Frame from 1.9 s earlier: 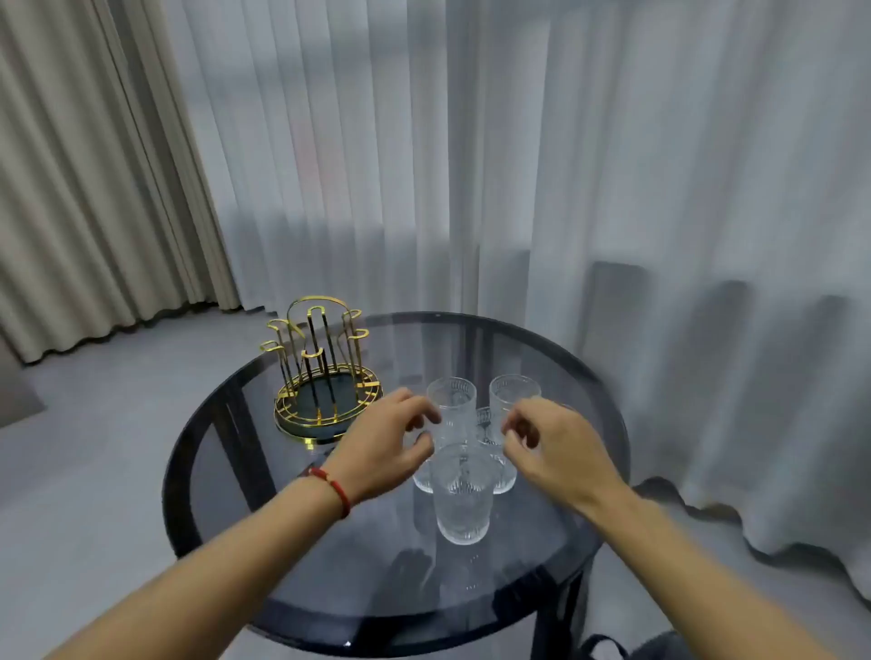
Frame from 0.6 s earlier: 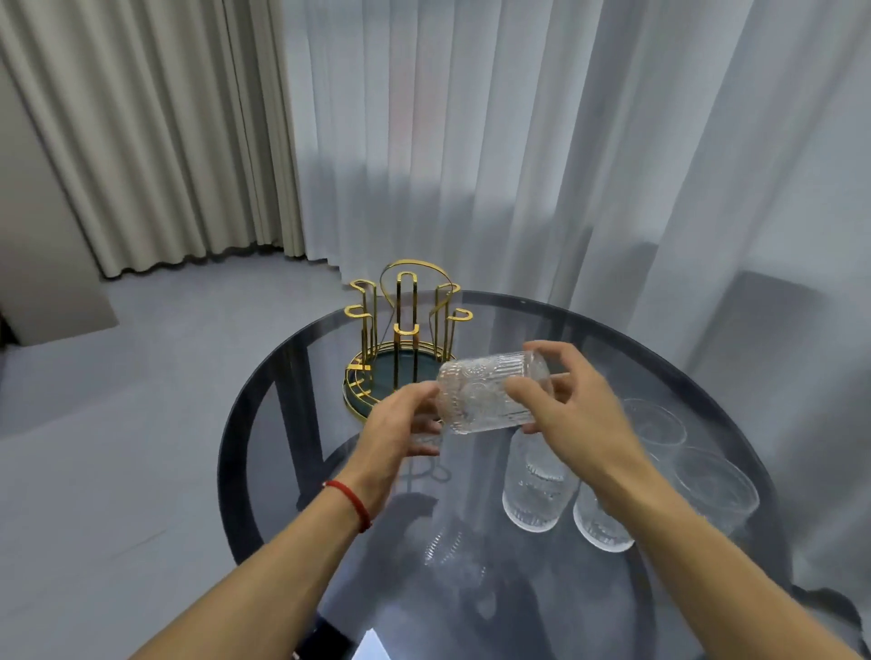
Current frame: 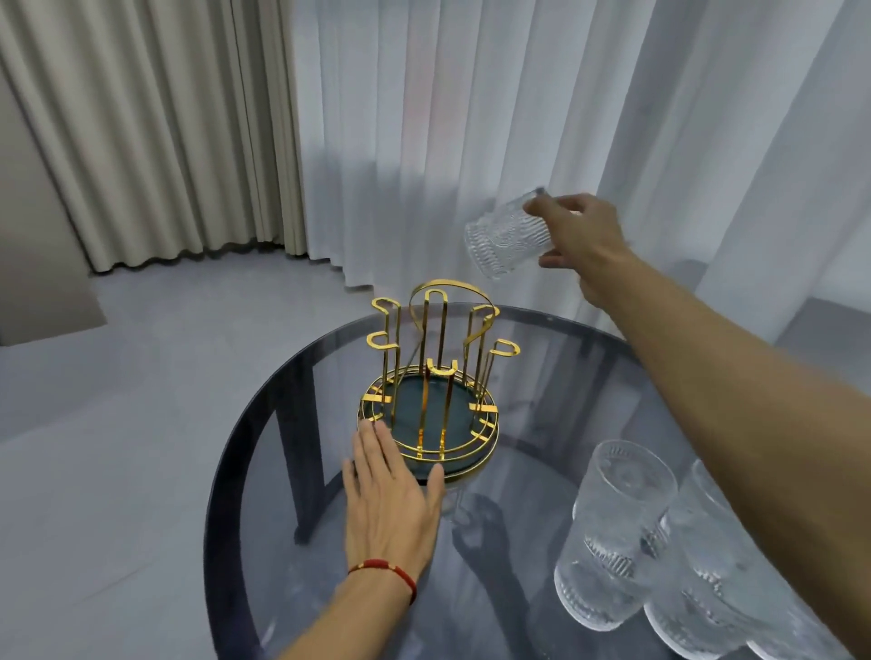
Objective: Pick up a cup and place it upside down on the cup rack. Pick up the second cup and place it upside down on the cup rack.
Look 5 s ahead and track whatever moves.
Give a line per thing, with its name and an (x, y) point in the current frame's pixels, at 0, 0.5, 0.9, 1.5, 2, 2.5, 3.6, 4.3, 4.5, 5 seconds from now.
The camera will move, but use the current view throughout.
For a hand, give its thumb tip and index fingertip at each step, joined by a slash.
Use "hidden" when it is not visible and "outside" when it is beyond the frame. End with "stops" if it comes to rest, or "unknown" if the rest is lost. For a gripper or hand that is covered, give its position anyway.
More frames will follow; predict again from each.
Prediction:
clear ribbed glass cup: (512, 235) (434, 319) stops
clear ribbed glass cup: (607, 558) (607, 558) (607, 558) (607, 558) (607, 558) (544, 524) (391, 234) (385, 327) stops
left hand: (439, 461)/(379, 416) (434, 459)/(371, 420) (432, 461)/(374, 421) (481, 481)/(444, 429) (609, 537)/(583, 481) (598, 537)/(557, 480) (435, 473)/(403, 428) (430, 477)/(400, 429) (428, 477)/(400, 432) (452, 466)/(426, 427)
right hand: (530, 196)/(544, 205) (434, 312)/(421, 280) (443, 298)/(431, 266) (603, 511)/(627, 480) (588, 559)/(637, 491) (535, 605)/(540, 461) (389, 206)/(422, 175) (361, 317)/(378, 278) (368, 332)/(374, 284) (453, 332)/(438, 308)

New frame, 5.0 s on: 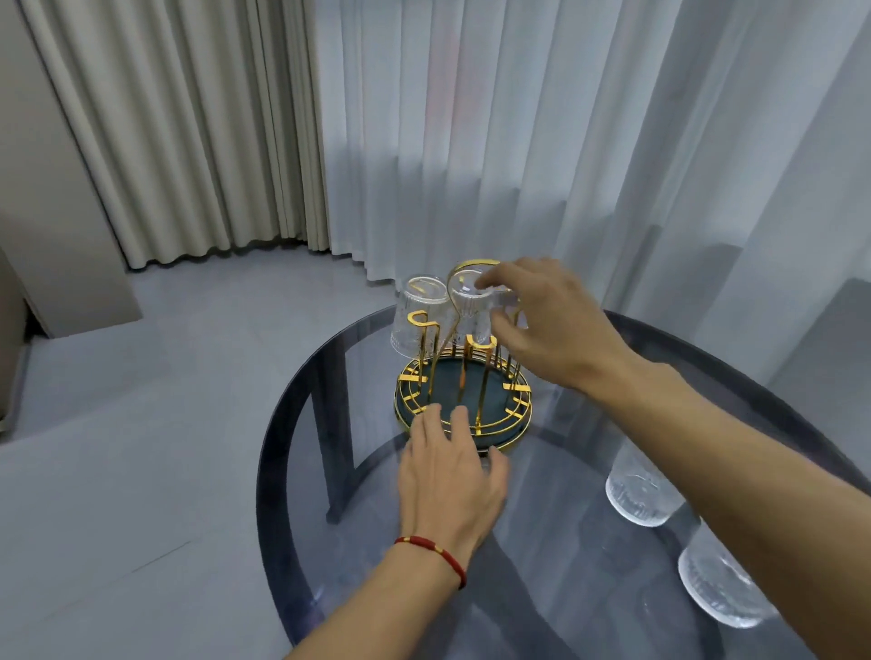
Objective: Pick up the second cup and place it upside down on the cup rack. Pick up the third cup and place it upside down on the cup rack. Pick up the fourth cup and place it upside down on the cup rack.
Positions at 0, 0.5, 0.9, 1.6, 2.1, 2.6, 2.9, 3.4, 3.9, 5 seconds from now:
clear ribbed glass cup: (645, 483) (645, 483) (645, 483) (583, 442) (629, 313) (544, 276) (527, 303) (517, 319) stops
clear ribbed glass cup: (728, 578) (728, 578) (728, 578) (728, 578) (728, 578) (728, 578) (728, 578) (728, 578) (728, 578) (647, 503)
left hand: (492, 440)/(464, 404) (609, 471)/(602, 445) (623, 461)/(615, 443) (573, 423)/(560, 408) (510, 474)/(485, 405) (509, 479)/(483, 415) (506, 478)/(481, 415) (507, 476)/(481, 413) (526, 489)/(489, 418) (748, 567)/(673, 468)
right hand: (494, 308)/(478, 285) (671, 507)/(694, 448) (617, 474)/(653, 398) (632, 428)/(610, 380) (645, 292)/(673, 271) (535, 262)/(557, 229) (519, 298)/(521, 254) (519, 325)/(509, 275) (641, 387)/(621, 375) (639, 574)/(664, 443)

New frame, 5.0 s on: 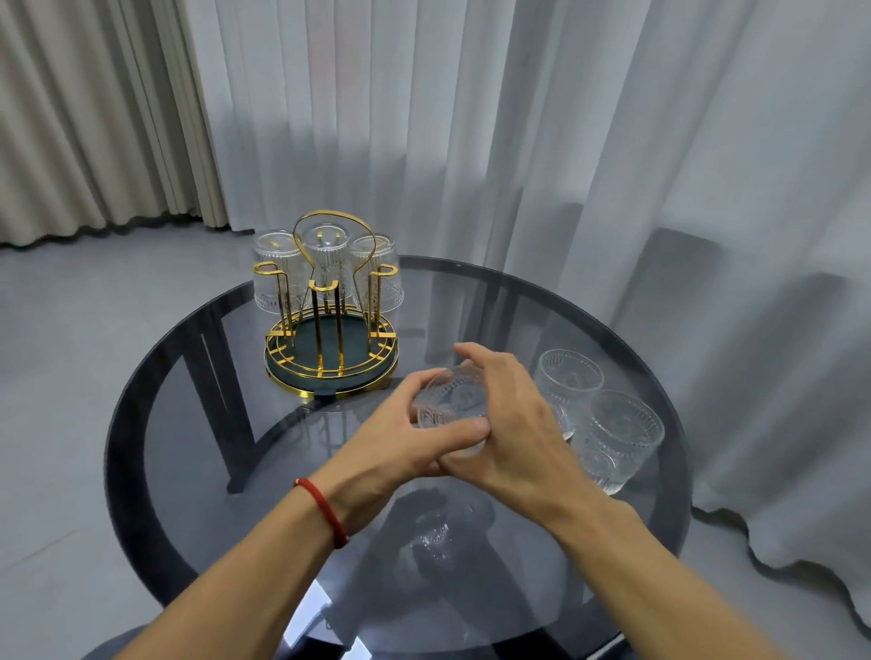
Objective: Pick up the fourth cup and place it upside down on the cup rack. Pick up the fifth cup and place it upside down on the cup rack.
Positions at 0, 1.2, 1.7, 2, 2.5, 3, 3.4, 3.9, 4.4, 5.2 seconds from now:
clear ribbed glass cup: (453, 404) (270, 247) (272, 303) stops
clear ribbed glass cup: (616, 441) (616, 441) (616, 441) (616, 441) (616, 441) (613, 447) (542, 440) (410, 388) (400, 256) (365, 301)
left hand: (489, 427)/(462, 369) (369, 419)/(355, 364) (367, 417)/(351, 365) (366, 419)/(352, 367) (400, 401)/(406, 366) (450, 434)/(457, 392) (540, 474)/(513, 390) (400, 380)/(401, 347) (355, 401)/(349, 375) (357, 416)/(350, 368)
right hand: (432, 454)/(453, 350) (240, 222)/(293, 200) (246, 274)/(287, 286) (244, 273)/(303, 243) (449, 384)/(448, 353) (579, 433)/(647, 381) (510, 495)/(532, 367) (431, 375)/(434, 337) (392, 253)/(425, 204) (348, 299)/(375, 246)

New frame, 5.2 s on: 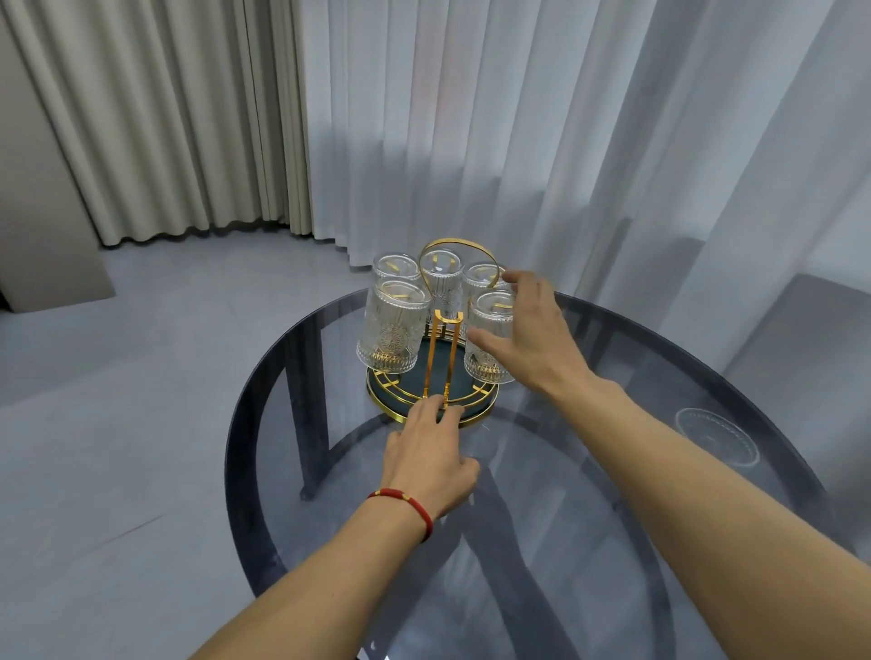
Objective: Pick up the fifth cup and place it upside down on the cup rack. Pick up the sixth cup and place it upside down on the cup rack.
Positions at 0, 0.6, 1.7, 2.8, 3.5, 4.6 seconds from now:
clear ribbed glass cup: (713, 442) (713, 442) (523, 419) (443, 349) stops
left hand: (466, 453)/(458, 399) (504, 440)/(513, 417) (513, 407)/(492, 379) (461, 466)/(458, 400) (491, 466)/(488, 409) (494, 465)/(480, 418)
right hand: (470, 331)/(502, 277) (658, 444)/(726, 388) (574, 406)/(566, 371) (421, 312)/(439, 286) (519, 356)/(523, 298) (523, 353)/(513, 301)

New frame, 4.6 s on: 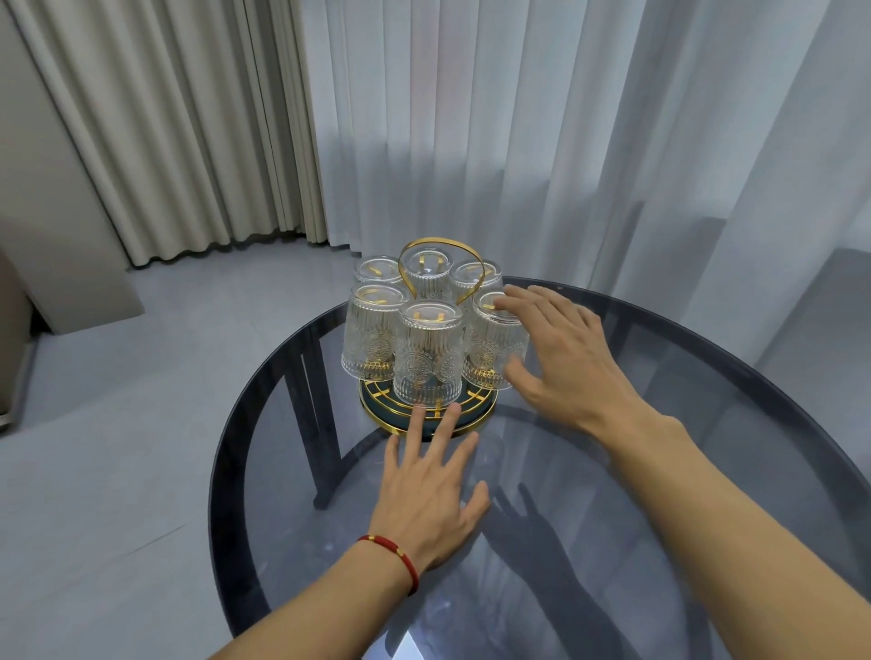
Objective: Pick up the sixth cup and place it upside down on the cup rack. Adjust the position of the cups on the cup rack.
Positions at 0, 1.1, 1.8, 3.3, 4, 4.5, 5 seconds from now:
clear ribbed glass cup: (429, 275) (429, 275) (429, 275) (416, 266) (402, 258) (343, 246) (343, 246)
clear ribbed glass cup: (495, 339) (468, 324) stops
right hand: (509, 358)/(497, 302) (497, 243)/(478, 259) (503, 236)/(482, 268) (422, 183)/(421, 257) (418, 178)/(419, 246) (367, 237)/(372, 271) (354, 225)/(362, 269)

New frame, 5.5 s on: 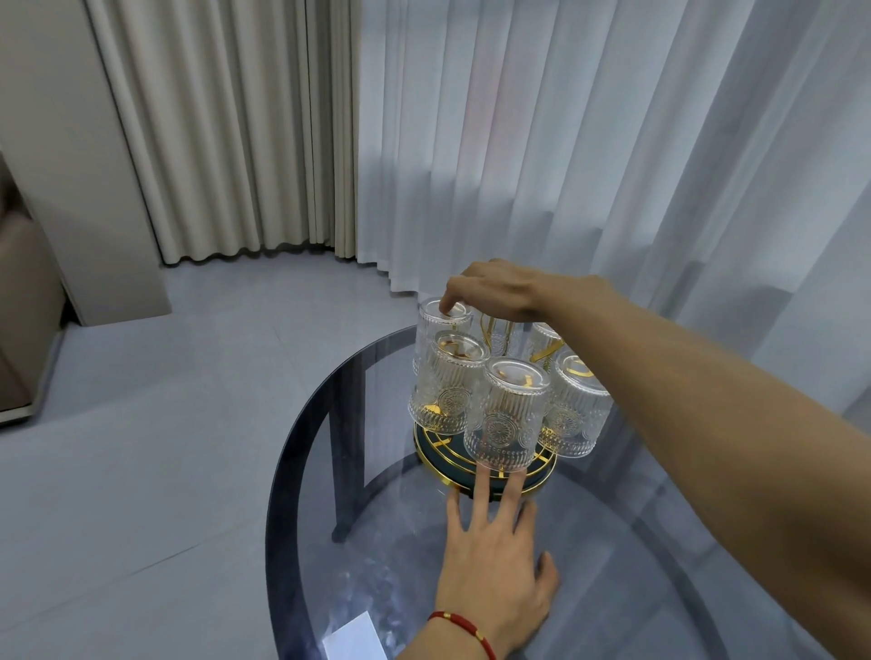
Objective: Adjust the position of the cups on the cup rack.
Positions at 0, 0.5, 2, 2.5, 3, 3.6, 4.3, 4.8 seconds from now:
clear ribbed glass cup: (547, 342) (547, 342) (547, 342) (547, 342) (547, 342) (547, 342) (561, 337) (573, 338)
right hand: (448, 287)/(442, 312) (495, 345)/(487, 353) (433, 389)/(465, 332) (493, 417)/(510, 348) (487, 408)/(502, 353) (493, 414)/(505, 348) (601, 292)/(567, 326) (527, 403)/(507, 386)

